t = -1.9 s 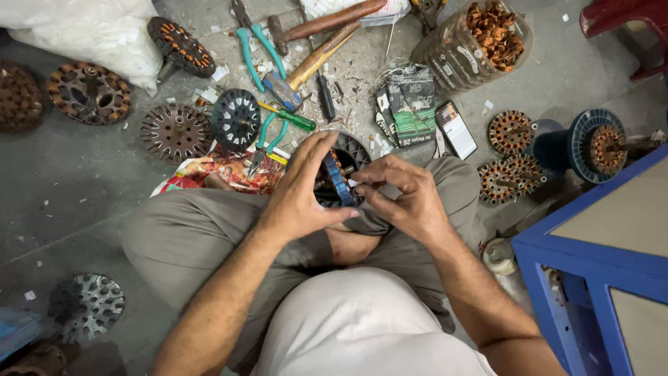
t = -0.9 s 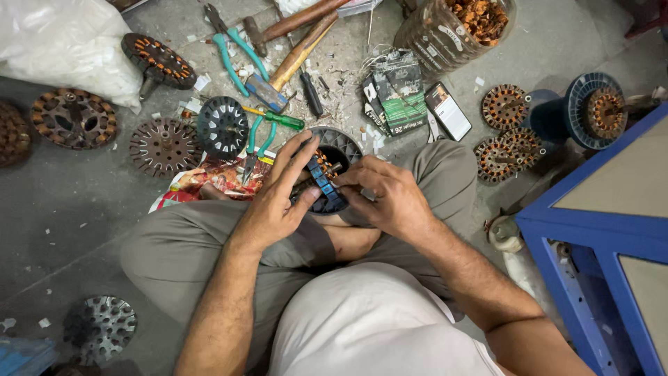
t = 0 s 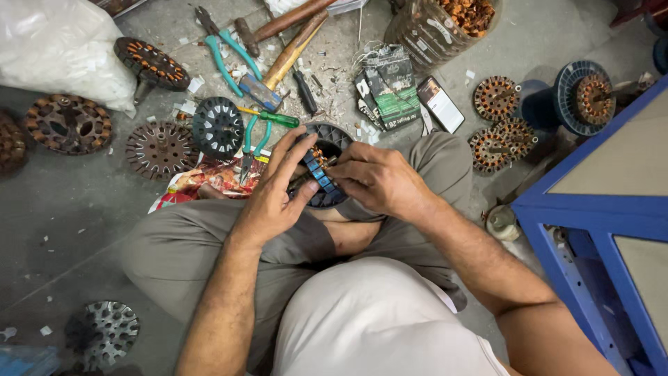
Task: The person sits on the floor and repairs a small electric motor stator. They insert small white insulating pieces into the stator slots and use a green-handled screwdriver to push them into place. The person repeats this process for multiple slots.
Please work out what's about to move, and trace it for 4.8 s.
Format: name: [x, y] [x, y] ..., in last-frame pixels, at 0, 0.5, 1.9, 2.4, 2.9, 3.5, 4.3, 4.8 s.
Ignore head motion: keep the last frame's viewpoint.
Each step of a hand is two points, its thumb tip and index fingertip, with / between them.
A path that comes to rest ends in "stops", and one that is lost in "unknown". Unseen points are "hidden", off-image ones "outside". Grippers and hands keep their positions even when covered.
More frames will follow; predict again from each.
blue-edged motor stator with copper windings: [318, 171] [318, 171] [320, 173] [329, 162] stops
small white insulating piece: hidden hidden hidden [357, 204] [356, 204] [350, 192] [339, 167] hidden
left hand: [317, 183]/[313, 135] [320, 189]/[314, 137] [323, 189]/[311, 135] [351, 214]/[348, 200] [350, 209]/[347, 196] [345, 205]/[342, 196] [322, 179]/[314, 137] [322, 175]/[315, 140]
right hand: [341, 186]/[331, 172] [343, 188]/[332, 172] [344, 189]/[336, 176] [367, 211]/[364, 195] [365, 206]/[360, 194] [361, 200]/[360, 188] [347, 178]/[347, 168] [348, 183]/[344, 171]

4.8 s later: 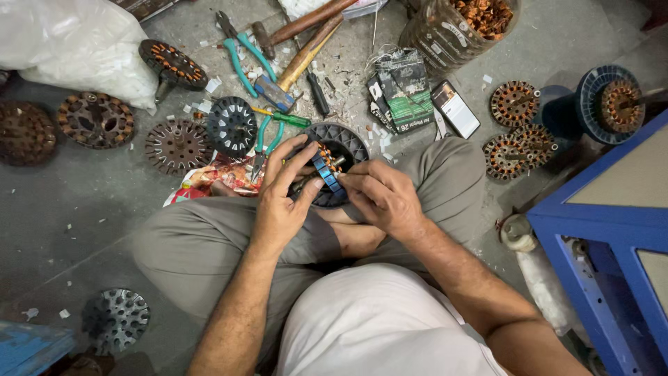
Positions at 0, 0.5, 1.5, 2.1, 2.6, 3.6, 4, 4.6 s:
blue-edged motor stator with copper windings: [326, 169] [320, 172] [314, 174] [315, 172] stops
left hand: [322, 181]/[315, 146] [322, 188]/[306, 157] [338, 186]/[306, 160] [337, 186]/[304, 157] [335, 190]/[306, 157] [330, 183]/[299, 157] [333, 186]/[302, 158] [330, 189]/[303, 157]
right hand: [348, 189]/[344, 177] [345, 186]/[337, 171] [346, 185]/[330, 173] [346, 183]/[334, 174] [348, 188]/[331, 174] [336, 180]/[327, 172] [339, 180]/[329, 172] [344, 190]/[327, 171]

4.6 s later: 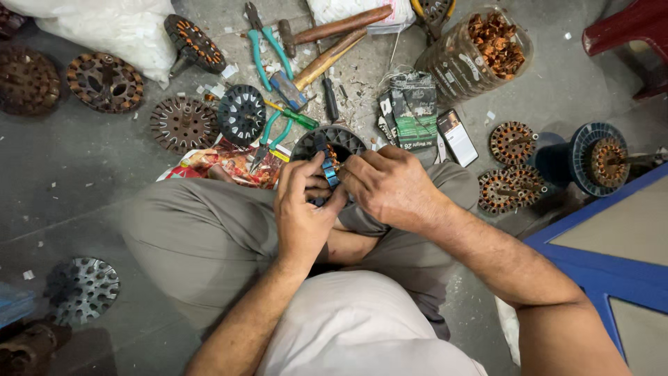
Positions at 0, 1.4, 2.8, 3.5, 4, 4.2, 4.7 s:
blue-edged motor stator with copper windings: [329, 168] [332, 175] [328, 171] [334, 168] [341, 173] stops
left hand: [343, 191]/[323, 155] [324, 190]/[322, 184] [325, 185]/[319, 177] [324, 183]/[321, 175] [351, 211]/[333, 127] [359, 207]/[341, 126] [339, 198]/[344, 144]
right hand: [357, 193]/[344, 173] [354, 191]/[343, 180] [344, 180]/[346, 158] [360, 169]/[367, 157] [373, 167]/[377, 163] [369, 168]/[372, 164] [394, 165]/[401, 155]

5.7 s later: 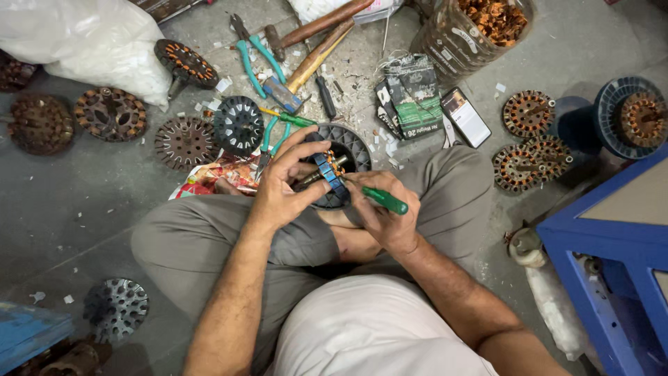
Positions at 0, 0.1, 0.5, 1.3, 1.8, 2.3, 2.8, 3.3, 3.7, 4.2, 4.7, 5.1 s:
green-handled screwdriver: [376, 194] [375, 193] [390, 192] [377, 178] [384, 179] [355, 181] [364, 143] [363, 135] [366, 146] hidden hidden hidden
left hand: [328, 185]/[326, 146] [326, 188]/[325, 147] [325, 187]/[323, 146] [322, 187]/[322, 145] [341, 200]/[316, 168] [340, 201]/[326, 173] [342, 197]/[321, 175] [342, 199]/[321, 179] [340, 196]/[322, 176] [349, 203]/[302, 147] [335, 201]/[291, 135] [296, 172]/[282, 154]
right hand: [350, 187]/[366, 178] [350, 187]/[365, 178] [358, 190]/[375, 181] [348, 180]/[359, 175] [351, 177]/[365, 170] [339, 180]/[342, 170] [343, 166]/[349, 146] [342, 165]/[352, 136] [343, 166]/[352, 143] [364, 173]/[363, 155] [381, 140]/[377, 136] [378, 150]/[383, 143]

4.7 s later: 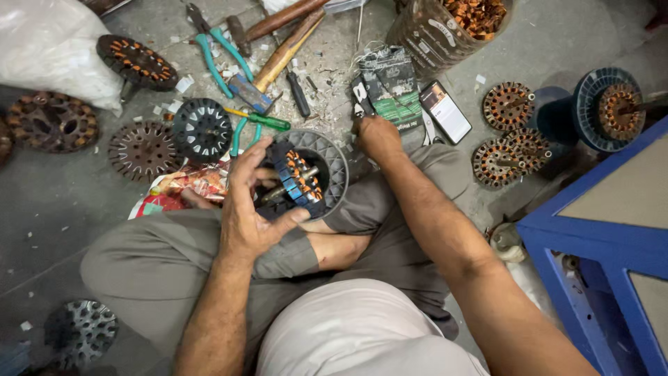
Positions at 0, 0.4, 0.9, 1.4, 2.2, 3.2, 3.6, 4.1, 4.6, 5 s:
small white insulating piece: hidden hidden [346, 247] [340, 249] [336, 236] [331, 241] [326, 215] [313, 189] hidden hidden
left hand: [309, 213]/[257, 146] [266, 185]/[249, 166] [340, 254]/[337, 245] [335, 257]/[330, 245] [330, 247]/[329, 231] [325, 247]/[321, 239] [313, 226]/[310, 214] [289, 190]/[285, 147] stops
right hand: [360, 136]/[356, 132] [356, 148]/[361, 141] [352, 254]/[356, 244] [350, 256]/[346, 244] [348, 240]/[342, 225] [341, 241]/[340, 229] [340, 222]/[335, 209] [321, 188]/[311, 178] [316, 186]/[306, 172] [314, 184]/[304, 172]

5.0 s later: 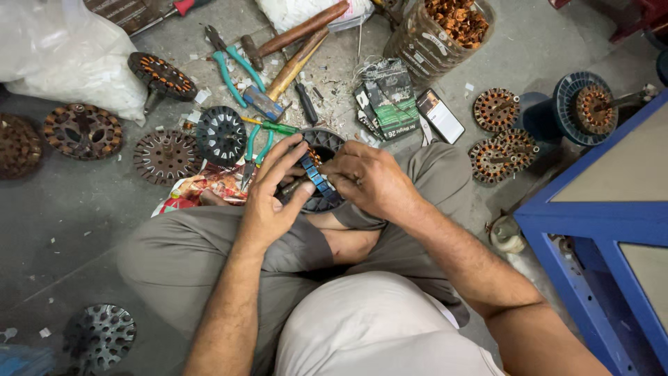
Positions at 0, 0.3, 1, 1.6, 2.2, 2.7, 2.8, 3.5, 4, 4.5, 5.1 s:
left hand: [311, 186]/[306, 145] [314, 190]/[305, 146] [315, 190]/[304, 146] [314, 189]/[304, 145] [310, 192]/[301, 148] [311, 192]/[307, 185] [312, 193]/[307, 186] [317, 198]/[309, 188] [302, 190]/[294, 177] [340, 200]/[302, 130] [321, 193]/[311, 145]
right hand: [334, 180]/[324, 169] [334, 183]/[325, 171] [334, 187]/[323, 172] [332, 184]/[323, 174] [333, 187]/[326, 176] [331, 184]/[330, 177] [332, 185]/[329, 179] [330, 194]/[331, 176] [348, 153]/[351, 144] [347, 161]/[352, 154] [381, 172]/[398, 157]

